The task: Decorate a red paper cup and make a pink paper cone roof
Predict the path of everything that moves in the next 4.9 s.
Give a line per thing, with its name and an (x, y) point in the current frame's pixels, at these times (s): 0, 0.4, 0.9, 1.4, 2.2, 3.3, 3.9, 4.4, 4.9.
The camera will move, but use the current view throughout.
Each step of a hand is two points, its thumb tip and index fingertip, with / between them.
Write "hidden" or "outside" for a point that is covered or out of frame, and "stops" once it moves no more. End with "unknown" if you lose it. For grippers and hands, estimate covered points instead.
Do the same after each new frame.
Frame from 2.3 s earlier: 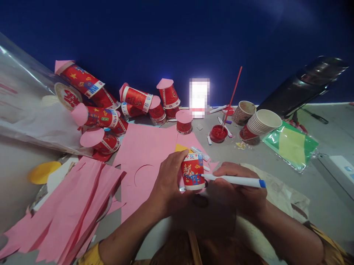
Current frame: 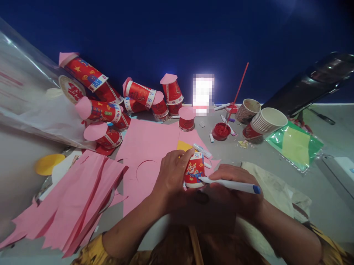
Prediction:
white marker with blue end: (230, 184) (227, 185) (230, 184) (232, 182) (238, 178) (242, 174) (238, 178) (239, 184) (239, 183)
right hand: (211, 182)/(208, 182) (211, 183)/(208, 184) (213, 181)/(211, 184) (215, 179)/(211, 179) (218, 173)/(216, 177) (223, 169)/(219, 175) (222, 175)/(218, 178) (218, 182)/(215, 186) (220, 179)/(216, 186)

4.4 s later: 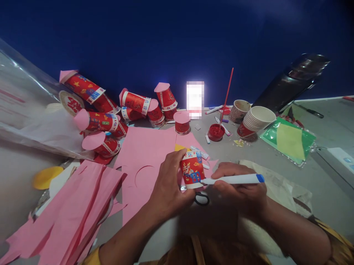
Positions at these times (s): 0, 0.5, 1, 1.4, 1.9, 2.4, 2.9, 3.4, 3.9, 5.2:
white marker with blue end: (232, 180) (233, 178) (238, 176) (246, 164) (249, 173) (244, 178) stops
left hand: (196, 184)/(188, 151) (194, 184)/(188, 152) (198, 185)/(187, 152) (203, 186)/(185, 153) stops
right hand: (213, 179)/(211, 183) (214, 177)/(212, 183) (219, 172)/(216, 180) (230, 163)/(227, 164) (228, 171)/(227, 173) (222, 178)/(221, 179) (223, 179)/(221, 182) (222, 180)/(221, 184) (223, 176)/(220, 179) (222, 181)/(221, 182)

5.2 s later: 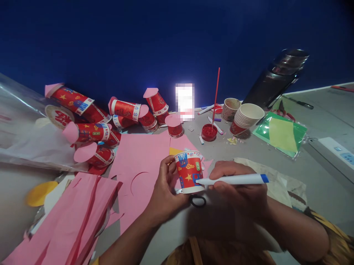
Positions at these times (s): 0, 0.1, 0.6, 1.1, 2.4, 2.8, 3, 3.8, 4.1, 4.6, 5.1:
red printed paper cup: (189, 172) (189, 172) (189, 173) (190, 172) (193, 173) (191, 173) (190, 173) (185, 172) (184, 174) (182, 180) (188, 166)
white marker with blue end: (232, 180) (232, 180) (235, 178) (240, 170) (238, 176) (238, 174) (249, 167) (238, 161) (226, 162) (223, 165) (230, 169)
left hand: (198, 191)/(178, 160) (197, 191)/(178, 159) (197, 191)/(178, 160) (192, 196)/(182, 160) (195, 197)/(183, 161) (194, 196)/(183, 160) (192, 195)/(183, 159) (175, 191)/(192, 167) (165, 168)/(198, 174) (163, 168)/(198, 193) (174, 184)/(165, 149)
right hand: (211, 184)/(210, 186) (211, 184)/(210, 187) (213, 180)/(211, 183) (220, 168)/(220, 172) (217, 177)/(217, 181) (218, 174)/(217, 177) (227, 165)/(220, 163) (221, 161)/(214, 152) (212, 166)/(209, 152) (209, 168)/(208, 161) (215, 163)/(214, 164)

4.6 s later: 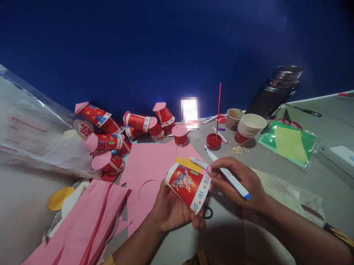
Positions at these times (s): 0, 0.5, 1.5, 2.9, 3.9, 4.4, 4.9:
red printed paper cup: (188, 187) (194, 173) (179, 166) (172, 161) (174, 163) (180, 163) (180, 163)
white marker with blue end: (227, 173) (236, 175) (225, 158) (217, 158) (213, 162) (212, 166) (211, 168)
left hand: (171, 175)/(204, 201) (181, 190)/(172, 158) (181, 183)/(166, 156) (176, 175)/(160, 153) (177, 178)/(162, 155) (187, 177)/(167, 157) (185, 176)/(166, 157)
right hand: (214, 176)/(213, 169) (219, 171)/(218, 172) (217, 163)/(210, 160) (217, 164)/(208, 156) (217, 165)/(207, 159) (217, 168)/(205, 164) (218, 167)/(206, 164)

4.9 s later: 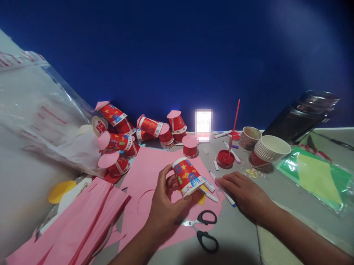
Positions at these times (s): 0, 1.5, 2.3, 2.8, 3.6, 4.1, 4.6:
red printed paper cup: (188, 177) (192, 184) (191, 181) (186, 179) (168, 155) (171, 156) (177, 160)
white marker with red-stained tip: (209, 195) (209, 195) (209, 195) (209, 195) (209, 195) (198, 190) (250, 144)
left hand: (193, 194)/(174, 167) (194, 202)/(181, 173) (189, 197)/(178, 169) (185, 198)/(171, 165) (170, 162)/(157, 151) (173, 163)/(160, 151) (179, 168)/(165, 153)
right hand: (229, 188)/(215, 183) (230, 183)/(224, 182) (234, 180)/(227, 180) (236, 179)/(228, 178) (226, 198)/(230, 201) (205, 198)/(209, 196) (254, 154)/(242, 145)

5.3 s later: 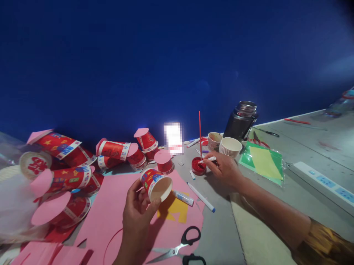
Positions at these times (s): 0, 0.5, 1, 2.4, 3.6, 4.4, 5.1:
red printed paper cup: (156, 184) (157, 184) (157, 185) (165, 200) (167, 207) (168, 209) (166, 213)
white marker with red-stained tip: (208, 160) (209, 158) (213, 155) (188, 221) hidden hidden hidden
left hand: (158, 193)/(143, 179) (159, 194)/(144, 179) (161, 195)/(145, 179) (161, 224)/(151, 189) (171, 224)/(157, 193) (176, 224)/(158, 193) (180, 228)/(159, 194)
right hand: (205, 160)/(204, 161) (207, 156)/(206, 160) (210, 152)/(211, 156) (204, 187)/(202, 185) (199, 212)/(197, 216) (198, 212)/(196, 217) (199, 218)/(197, 223)

